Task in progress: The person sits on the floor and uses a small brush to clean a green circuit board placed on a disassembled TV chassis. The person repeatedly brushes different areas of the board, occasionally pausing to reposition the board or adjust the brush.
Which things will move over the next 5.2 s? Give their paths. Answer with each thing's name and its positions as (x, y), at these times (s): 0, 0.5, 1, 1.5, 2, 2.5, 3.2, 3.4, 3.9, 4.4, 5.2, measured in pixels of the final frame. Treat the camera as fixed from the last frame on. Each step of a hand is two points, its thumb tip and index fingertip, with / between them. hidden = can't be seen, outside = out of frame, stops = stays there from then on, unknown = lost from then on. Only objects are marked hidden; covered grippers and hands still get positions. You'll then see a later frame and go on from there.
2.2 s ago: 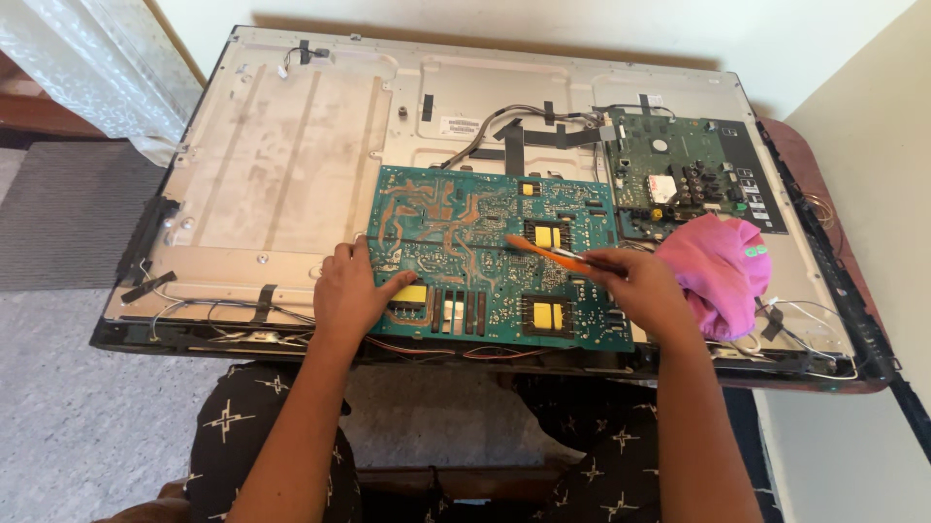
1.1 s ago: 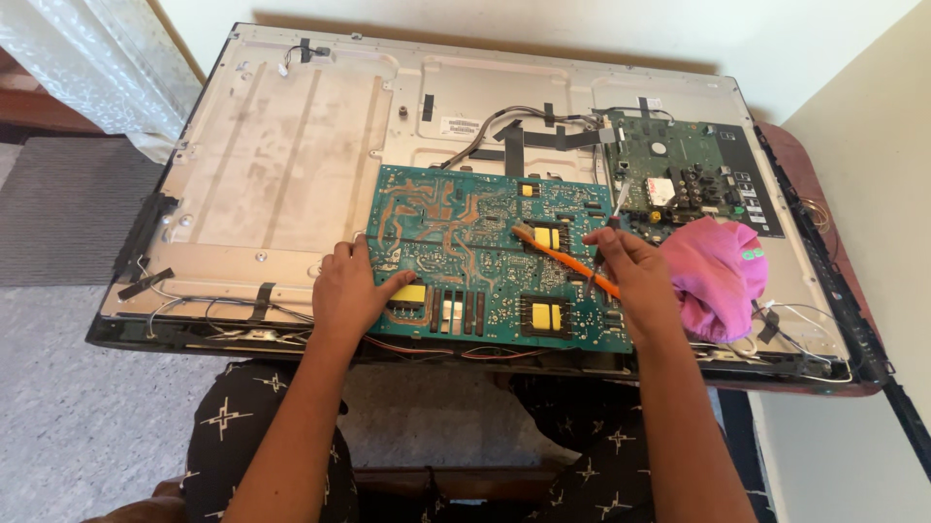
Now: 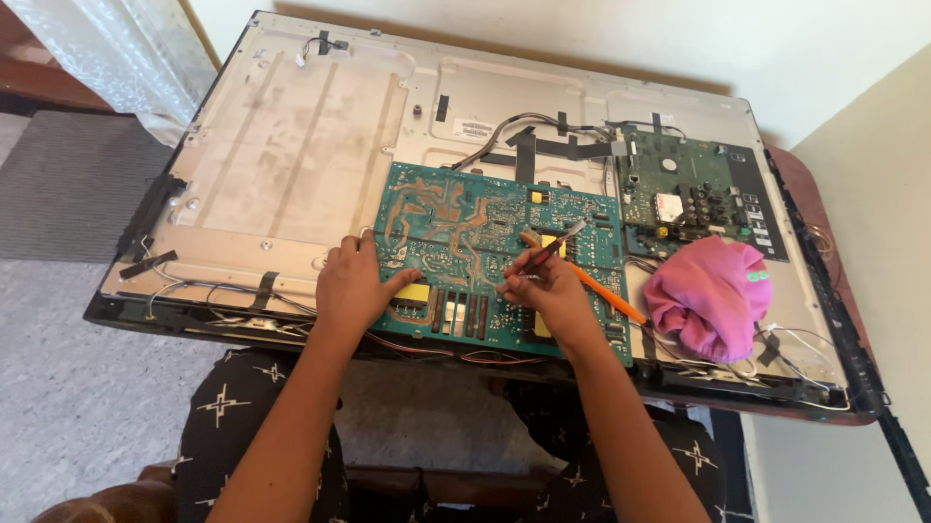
small red-handled screwdriver: (547, 251) (515, 252) (501, 250) (493, 251) (494, 251) (491, 245) (566, 259) (566, 266) (554, 290) (533, 312) (526, 331)
right hand: (514, 276)/(519, 263) (497, 282)/(502, 266) (498, 280)/(498, 261) (491, 281)/(491, 267) (493, 283)/(491, 266) (491, 275)/(489, 256) (527, 273)/(526, 265) (529, 270)/(524, 264) (512, 295)/(514, 279) (500, 311)/(498, 294) (498, 316)/(497, 303)

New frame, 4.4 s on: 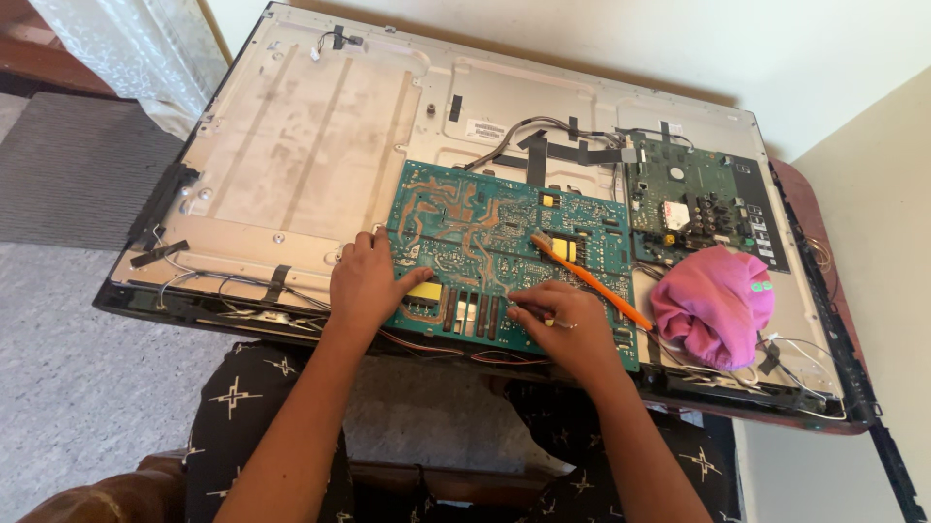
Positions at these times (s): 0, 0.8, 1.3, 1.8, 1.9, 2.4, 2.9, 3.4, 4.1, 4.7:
small red-handled screwdriver: (545, 317) (537, 336) (540, 332) (527, 338) (528, 341) (534, 334) (532, 343) (575, 302) (553, 311) (546, 305)
right hand: (513, 315)/(512, 297) (510, 319)/(509, 307) (513, 319)/(510, 310) (507, 319)/(501, 310) (508, 321)/(503, 313) (510, 319)/(504, 311) (508, 321)/(502, 313) (533, 294)/(535, 281) (517, 301)/(519, 293) (516, 296)/(517, 287)

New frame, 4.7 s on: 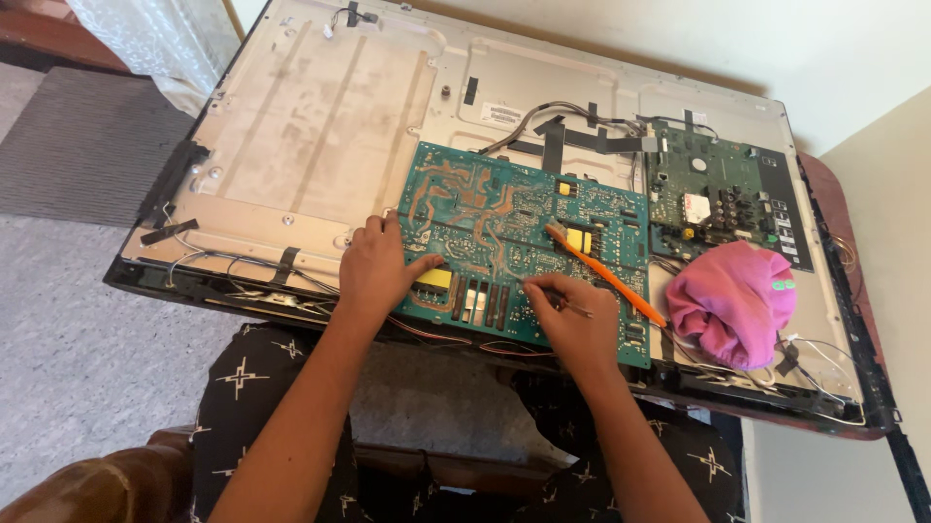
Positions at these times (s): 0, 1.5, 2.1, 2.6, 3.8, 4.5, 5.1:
small red-handled screwdriver: (560, 299) (572, 297) (569, 283) (576, 286) (569, 278) stops

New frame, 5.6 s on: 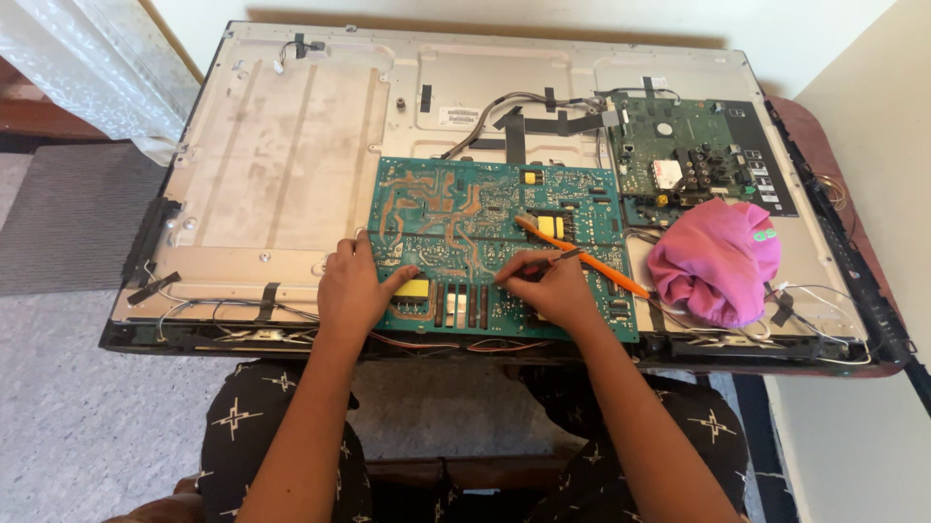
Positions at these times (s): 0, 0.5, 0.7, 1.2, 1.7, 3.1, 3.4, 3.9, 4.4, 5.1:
small red-handled screwdriver: (541, 264) (541, 266) (542, 266) (540, 269) (538, 272) (539, 272) (540, 273) (541, 274) (554, 258) (538, 246)
right hand: (502, 281)/(498, 278) (503, 279)/(500, 277) (506, 280)/(503, 277) (504, 281)/(499, 278) (503, 282)/(498, 278) (505, 280)/(500, 277) (504, 282)/(500, 278) (506, 285)/(501, 281) (509, 266)/(507, 258) (511, 269)/(517, 255)

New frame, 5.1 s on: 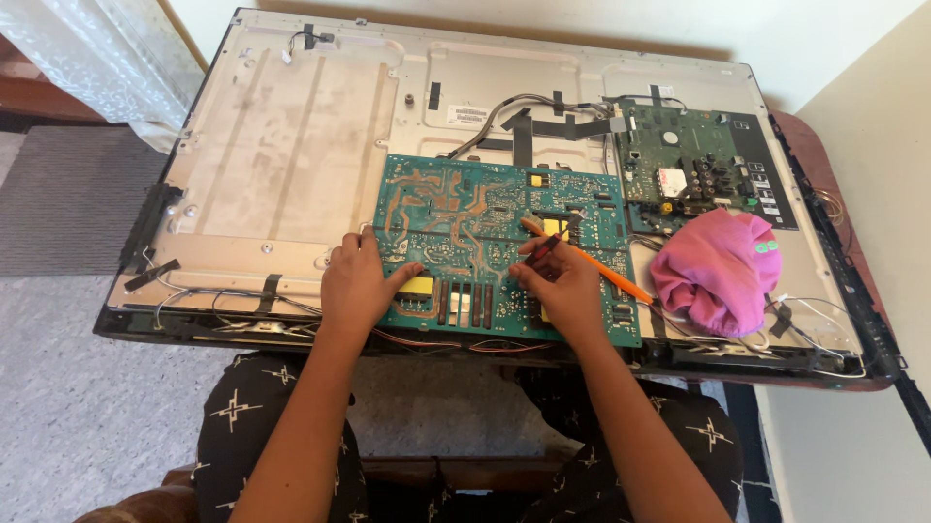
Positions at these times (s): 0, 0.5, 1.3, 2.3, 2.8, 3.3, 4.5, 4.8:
small red-handled screwdriver: (545, 248) (542, 269) (549, 272) (553, 266) (553, 264) (550, 268) (618, 260) (595, 264)
right hand: (517, 270)/(523, 257) (516, 275)/(518, 262) (511, 279)/(521, 279) (511, 282)/(521, 277) (513, 286)/(523, 282) (512, 281)/(521, 278) (612, 264)/(598, 250) (587, 266)/(592, 252)

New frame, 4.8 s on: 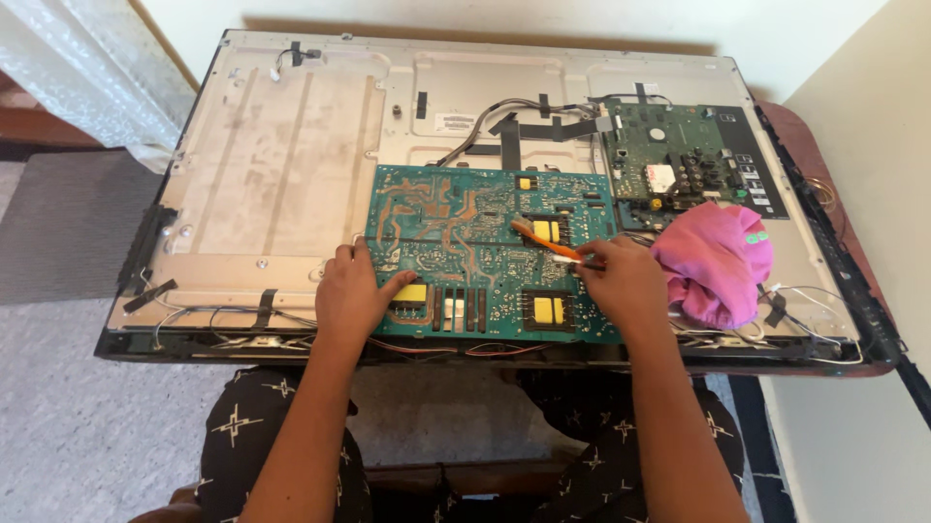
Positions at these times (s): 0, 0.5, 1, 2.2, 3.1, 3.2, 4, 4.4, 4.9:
orange toothbrush: (572, 253) (525, 322) (519, 324) (594, 262) (574, 246) (574, 246) (581, 256) stops
small red-handled screwdriver: (585, 261) (555, 325) (544, 324) (614, 272) (588, 256) (587, 256) (559, 258) (532, 286) (530, 292)
right hand: (577, 264)/(581, 250) (555, 341)/(519, 310) (546, 338)/(514, 312) (602, 290)/(590, 263) (577, 263)/(582, 239) (576, 264)/(580, 240) (528, 259)/(525, 258) (506, 292)/(502, 278) (500, 292)/(497, 280)

